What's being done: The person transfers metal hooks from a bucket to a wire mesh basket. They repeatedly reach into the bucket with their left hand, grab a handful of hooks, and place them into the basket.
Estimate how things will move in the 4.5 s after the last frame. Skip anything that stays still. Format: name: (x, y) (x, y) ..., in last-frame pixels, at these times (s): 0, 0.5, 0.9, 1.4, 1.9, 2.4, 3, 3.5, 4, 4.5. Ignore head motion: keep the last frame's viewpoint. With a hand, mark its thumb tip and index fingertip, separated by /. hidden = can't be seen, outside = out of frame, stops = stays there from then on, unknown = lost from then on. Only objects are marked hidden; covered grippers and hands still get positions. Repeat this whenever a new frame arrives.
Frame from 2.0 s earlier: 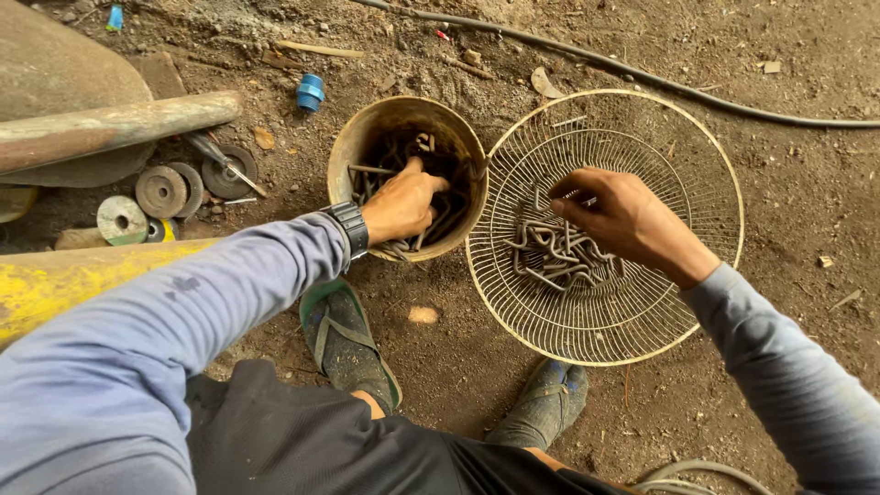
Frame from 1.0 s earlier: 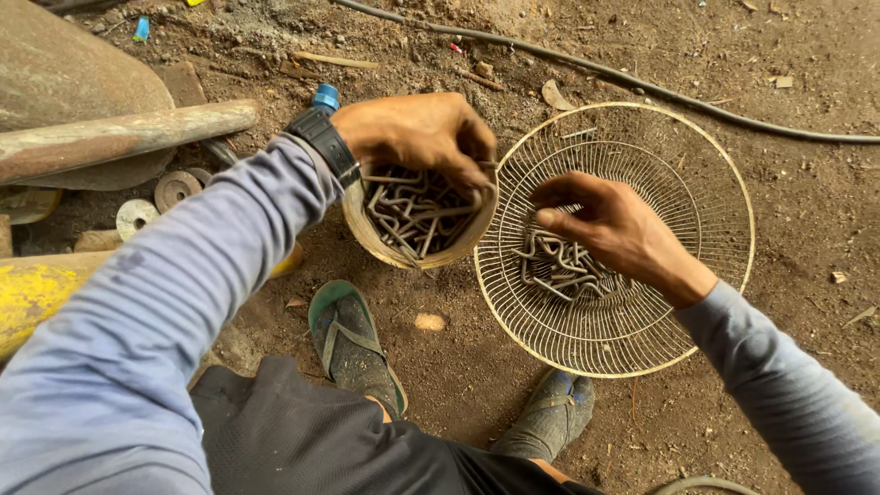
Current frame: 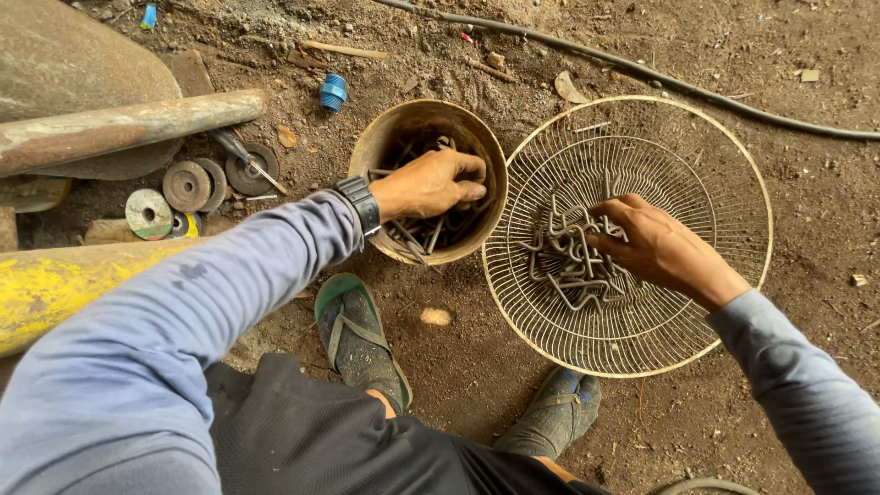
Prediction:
bunch of bent metal hooks: hidden (449, 211) (438, 170) (536, 175) (604, 228) hidden hidden hidden hidden hidden
bunch of bent metal hooks: hidden hidden hidden hidden hidden (443, 169) (521, 202) (599, 233) hidden hidden
left hand: (477, 201)/(481, 184) (450, 229)/(470, 195) (441, 167)/(461, 161) (530, 200)/(545, 190) (414, 171)/(452, 163) (433, 174)/(436, 168) (537, 184)/(528, 182) (438, 197)/(457, 159) (444, 218)/(476, 201) (453, 178)/(470, 135)
right hand: (593, 245)/(592, 215) (583, 248)/(582, 224) (577, 229)/(571, 213) (558, 208)/(554, 203) (611, 249)/(617, 221) (579, 254)/(569, 231) (550, 206)/(532, 195) (619, 238)/(623, 209) (580, 245)/(577, 215) (579, 241)/(575, 222)

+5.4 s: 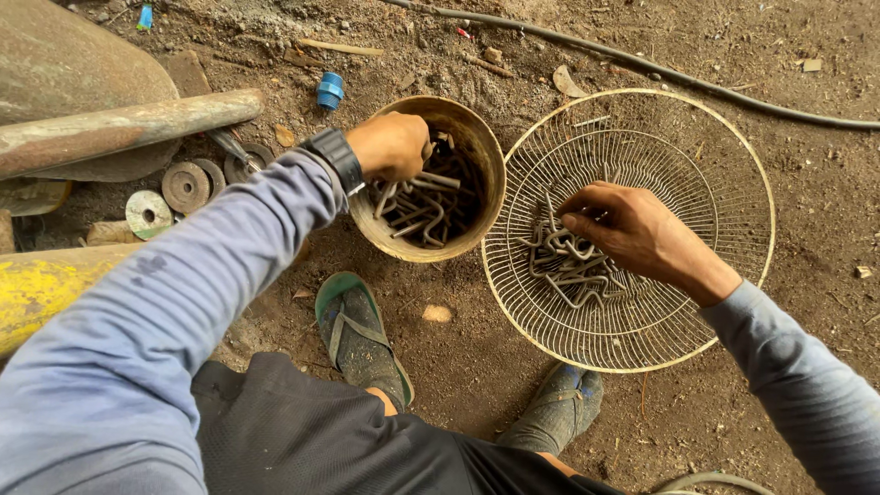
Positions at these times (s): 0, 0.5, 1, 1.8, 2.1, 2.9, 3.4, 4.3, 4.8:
bunch of bent metal hooks: (429, 170) (477, 198) (602, 222) hidden hidden hidden hidden hidden hidden
bunch of bent metal hooks: hidden hidden hidden hidden (442, 198) (502, 174) (589, 195) hidden hidden
left hand: (401, 166)/(413, 167) (501, 187)/(507, 193) (427, 157)/(464, 150) (433, 173)/(464, 183) (469, 187)/(474, 177) (520, 145)/(519, 166) (467, 135)/(477, 130) (418, 179)/(429, 172) (454, 175)/(475, 156)
right hand: (570, 221)/(565, 220) (526, 228)/(536, 171) (621, 211)/(605, 217) (577, 226)/(574, 210) (572, 219)/(567, 207) (517, 189)/(530, 146) (626, 199)/(620, 210) (577, 240)/(573, 219) (573, 227)/(568, 208)

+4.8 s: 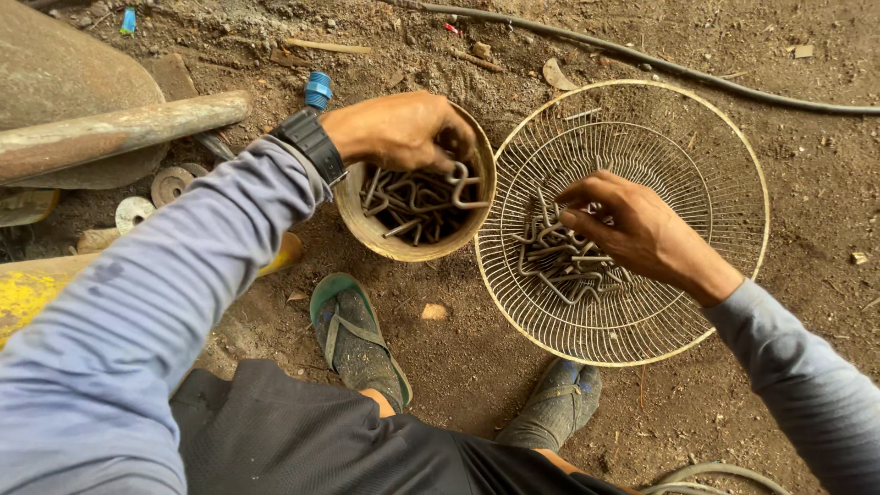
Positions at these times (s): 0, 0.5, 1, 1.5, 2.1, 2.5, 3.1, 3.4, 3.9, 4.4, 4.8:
bunch of bent metal hooks: (462, 184) (533, 197) hidden hidden hidden hidden hidden hidden hidden hidden hidden
bunch of bent metal hooks: hidden hidden hidden (440, 188) (490, 207) (510, 218) hidden hidden hidden hidden hidden
bunch of bent metal hooks: hidden hidden hidden hidden hidden hidden hidden hidden (422, 149) (521, 177) (567, 206)
left hand: (444, 172)/(464, 153) (513, 175)/(517, 161) (413, 224)/(435, 194) (419, 190)/(454, 172) (534, 191)/(559, 155) (552, 187)/(549, 148) (403, 191)/(424, 170) (405, 179)/(428, 165) (410, 157)/(411, 154) (516, 181)/(524, 175) (445, 137)/(445, 140)
right hand: (565, 222)/(560, 203) (561, 208)/(561, 220) (595, 236)/(593, 211) (570, 230)/(566, 209) (523, 197)/(523, 168) (551, 204)/(561, 197) (589, 241)/(590, 216) (572, 244)/(570, 218) (568, 238)/(565, 221) (547, 201)/(543, 175) (611, 191)/(614, 204)

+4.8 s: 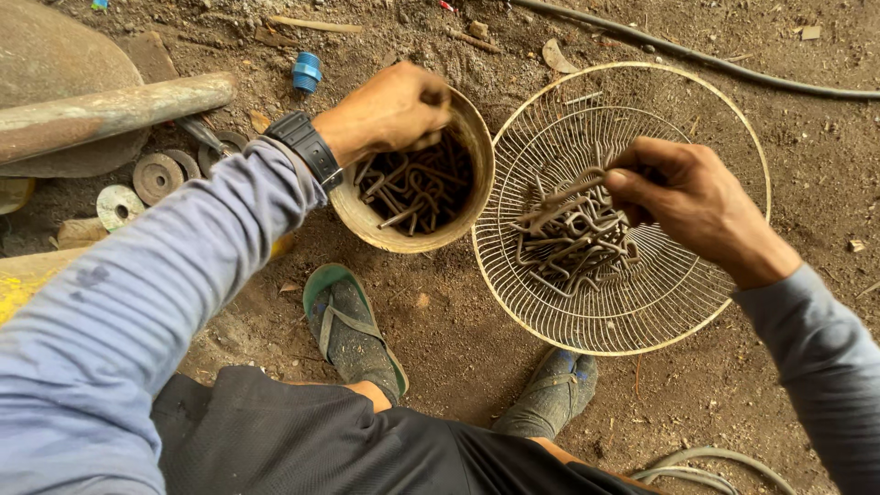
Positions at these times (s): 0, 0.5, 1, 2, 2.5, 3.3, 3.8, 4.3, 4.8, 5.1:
bunch of bent metal hooks: hidden hidden (411, 147) (512, 188) hidden hidden hidden hidden hidden hidden
bunch of bent metal hooks: hidden hidden hidden hidden hidden (412, 184) (463, 158) (546, 187) hidden hidden
left hand: (444, 124)/(444, 126) (403, 194)/(420, 170) (416, 157)/(425, 133) (496, 146)/(501, 149) (396, 162)/(423, 148) (412, 185)/(425, 148) (469, 128)/(476, 146) (491, 117)/(472, 139) (423, 194)/(429, 148) (408, 223)/(440, 160)
right hand: (617, 182)/(619, 195) (580, 222)/(583, 191) (574, 214)/(569, 194) (558, 203)/(558, 218) (593, 230)/(590, 202) (568, 238)/(564, 215) (550, 214)/(551, 149) (562, 216)/(576, 224) (591, 243)/(584, 205) (572, 244)/(563, 207)

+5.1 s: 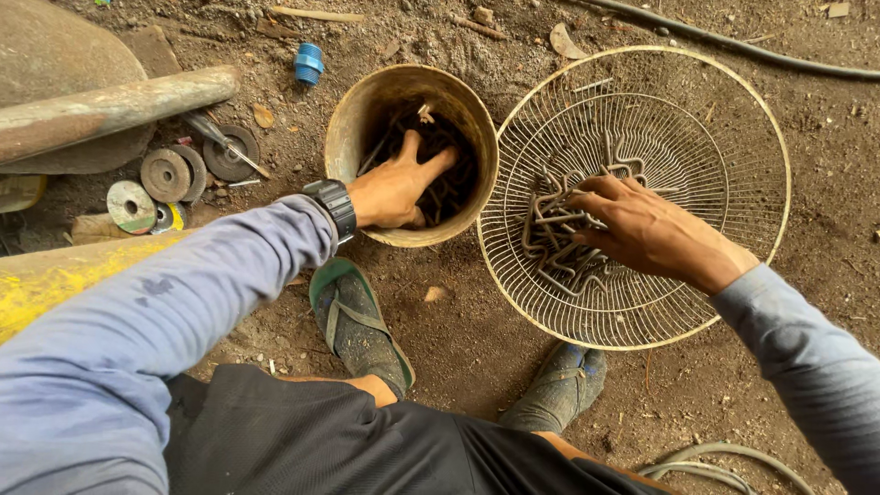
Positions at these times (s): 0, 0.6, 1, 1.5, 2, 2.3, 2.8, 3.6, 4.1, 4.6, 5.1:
bunch of bent metal hooks: hidden (418, 187) (458, 161) (576, 182) hidden hidden hidden hidden hidden hidden hidden
bunch of bent metal hooks: hidden hidden hidden hidden hidden hidden (425, 137) (497, 156) (588, 196) (557, 186) hidden
left hand: (412, 218)/(444, 152) (414, 196)/(431, 173) (469, 147)/(475, 140) (457, 127)/(454, 134) (416, 197)/(425, 149) (408, 183)/(410, 168) (417, 136)/(418, 136) (504, 138)/(488, 149) (435, 166)/(453, 124) (422, 207)/(452, 178) (398, 194)/(440, 171)
right hand: (579, 237)/(570, 199) (581, 241)/(575, 209) (550, 205)/(549, 148) (601, 186)/(599, 183) (589, 221)/(585, 192) (569, 228)/(561, 201) (575, 223)/(567, 200) (510, 181)/(521, 146) (600, 207)/(599, 189) (581, 215)/(581, 185) (577, 223)/(574, 198)

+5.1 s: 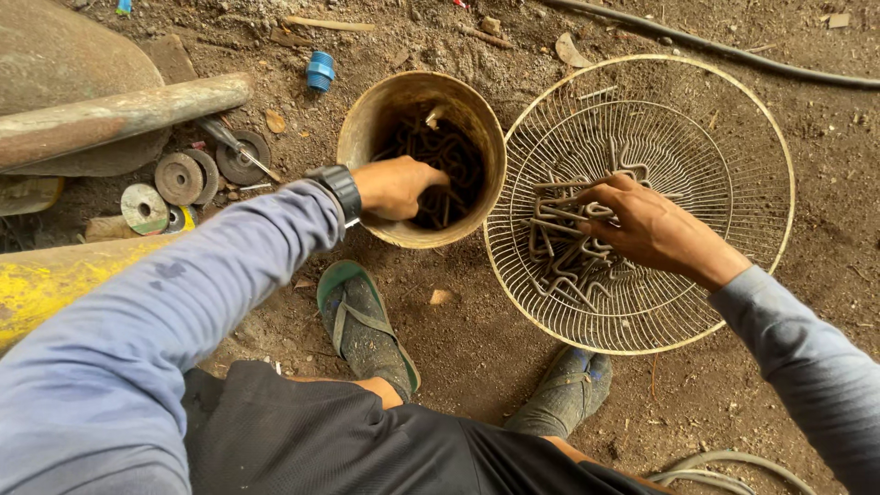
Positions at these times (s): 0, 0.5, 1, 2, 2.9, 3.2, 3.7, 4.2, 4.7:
bunch of bent metal hooks: hidden (454, 158) (515, 167) (582, 196) hidden hidden hidden hidden hidden
bunch of bent metal hooks: hidden hidden hidden hidden (439, 147) (489, 131) (609, 151) (627, 203) hidden
left hand: (408, 199)/(450, 176) (439, 152)/(467, 130) (532, 146)/(527, 149) (425, 183)/(433, 159) (434, 133)/(446, 112) (518, 102)/(506, 126) (457, 103)/(457, 112) (417, 194)/(437, 154) (439, 196)/(435, 168)
right hand: (585, 228)/(582, 204) (569, 206)/(568, 187) (526, 185)/(542, 173) (605, 216)/(605, 198) (583, 208)/(577, 198) (532, 200)/(536, 133) (609, 180)/(604, 195) (628, 208)/(630, 192) (596, 214)/(596, 196)

